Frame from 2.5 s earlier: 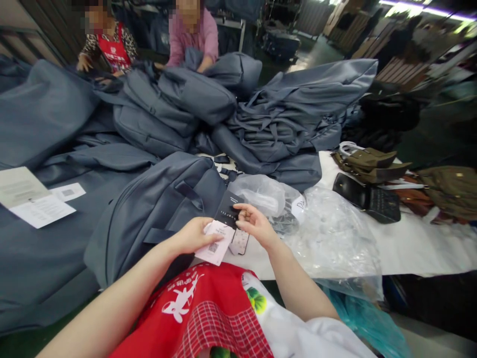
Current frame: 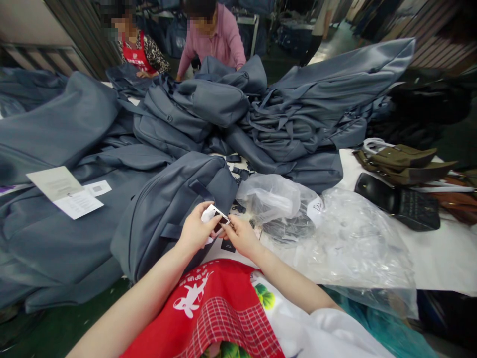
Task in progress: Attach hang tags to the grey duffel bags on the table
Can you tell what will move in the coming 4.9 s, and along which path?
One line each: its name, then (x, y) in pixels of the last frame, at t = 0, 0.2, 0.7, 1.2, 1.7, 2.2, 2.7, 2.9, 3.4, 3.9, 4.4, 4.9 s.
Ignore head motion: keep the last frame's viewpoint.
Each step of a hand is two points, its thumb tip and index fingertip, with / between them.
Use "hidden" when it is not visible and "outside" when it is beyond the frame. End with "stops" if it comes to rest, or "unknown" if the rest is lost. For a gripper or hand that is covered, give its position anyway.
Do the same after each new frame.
grey duffel bag: (171, 211) (171, 211) (171, 211) (171, 211) (171, 211) (165, 217) (176, 221) (176, 221) (176, 221) (179, 218) (178, 213) (176, 211)
bunch of black and white hang tags: (217, 221) (210, 229) (211, 256) (199, 254) (102, 285) (120, 253) (141, 237) (139, 233) (138, 235) (145, 244) (151, 251) (156, 252)
crumpled white cloth: (207, 213) (202, 218) (204, 243) (190, 244) (57, 292) (102, 237) (147, 215) (145, 210) (145, 212) (157, 226) (124, 247) (134, 251)
left hand: (221, 215)/(215, 208) (217, 221)/(212, 219) (217, 250)/(213, 252) (203, 241)/(207, 239) (91, 264)/(99, 271) (130, 226)/(130, 235) (153, 217)/(148, 227) (156, 213)/(148, 223) (156, 214)/(148, 223) (167, 236)/(157, 228) (159, 221)/(154, 229) (157, 224)/(161, 228)
right hand: (222, 225)/(222, 229) (226, 222)/(225, 230) (221, 224)/(227, 238) (210, 196)/(213, 206) (164, 264)/(165, 267) (153, 220)/(146, 210) (154, 227)/(156, 225) (156, 216)/(158, 214) (164, 205)/(166, 204) (177, 215)/(180, 216) (181, 221)/(184, 227) (175, 235)/(179, 233)

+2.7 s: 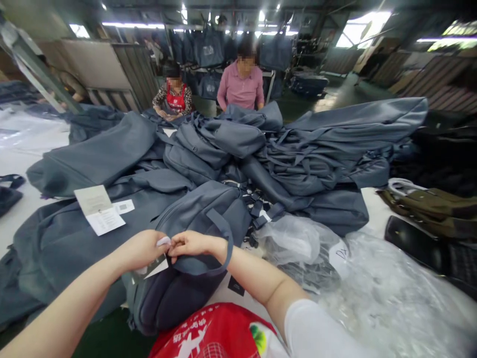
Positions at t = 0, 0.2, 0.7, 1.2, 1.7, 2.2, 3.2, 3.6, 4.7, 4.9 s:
grey duffel bag: (190, 254) (190, 254) (190, 254) (193, 249) (192, 242) (191, 241) (186, 244) (187, 242) (183, 242) (183, 244)
bunch of black and white hang tags: (154, 266) (154, 261) (153, 264) (156, 274) (160, 283) (164, 284) (183, 279) (185, 278) (188, 276) (194, 270)
crumpled white cloth: (163, 242) (163, 237) (163, 239) (170, 255) (136, 274) (143, 280) (151, 294) (151, 294) (151, 306) (138, 295)
left hand: (169, 245)/(162, 254) (172, 241)/(163, 250) (173, 243)/(164, 251) (178, 267)/(169, 257) (173, 249)/(166, 257) (170, 252)/(173, 257) (170, 252)/(176, 252) (175, 254)/(179, 258) (170, 261)/(175, 259) (160, 250)/(160, 261)
right hand: (168, 256)/(170, 254) (173, 244)/(174, 242) (181, 233)/(183, 232) (190, 244)/(193, 245) (194, 252)/(195, 258) (186, 268)/(189, 264) (199, 260)/(201, 254) (207, 260)/(198, 256) (195, 266)/(196, 261) (199, 266)/(202, 263)

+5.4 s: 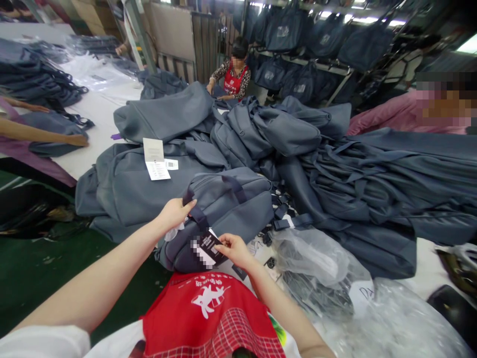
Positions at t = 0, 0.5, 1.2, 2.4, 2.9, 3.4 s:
bunch of black and white hang tags: (209, 248) (225, 244) (241, 250) (217, 242) hidden hidden
crumpled white cloth: (173, 232) (174, 234) (175, 235) hidden hidden (77, 96)
right hand: (216, 245)/(218, 243) (231, 243)/(233, 242) (250, 246)/(249, 246) (233, 241)/(232, 249) unknown

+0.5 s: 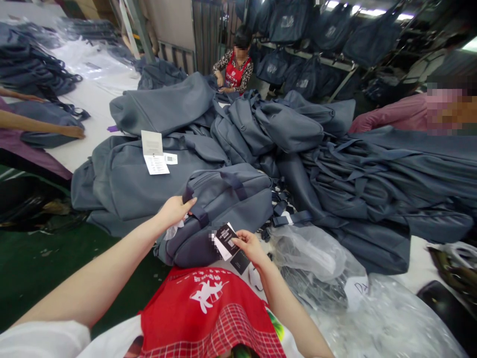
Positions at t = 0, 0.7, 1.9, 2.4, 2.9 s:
bunch of black and white hang tags: (226, 241) (241, 246) (217, 238) hidden hidden
crumpled white cloth: (174, 230) (175, 230) hidden hidden (70, 83)
right hand: (231, 240)/(232, 238) (249, 243)/(249, 242) (232, 237)/(232, 245) unknown

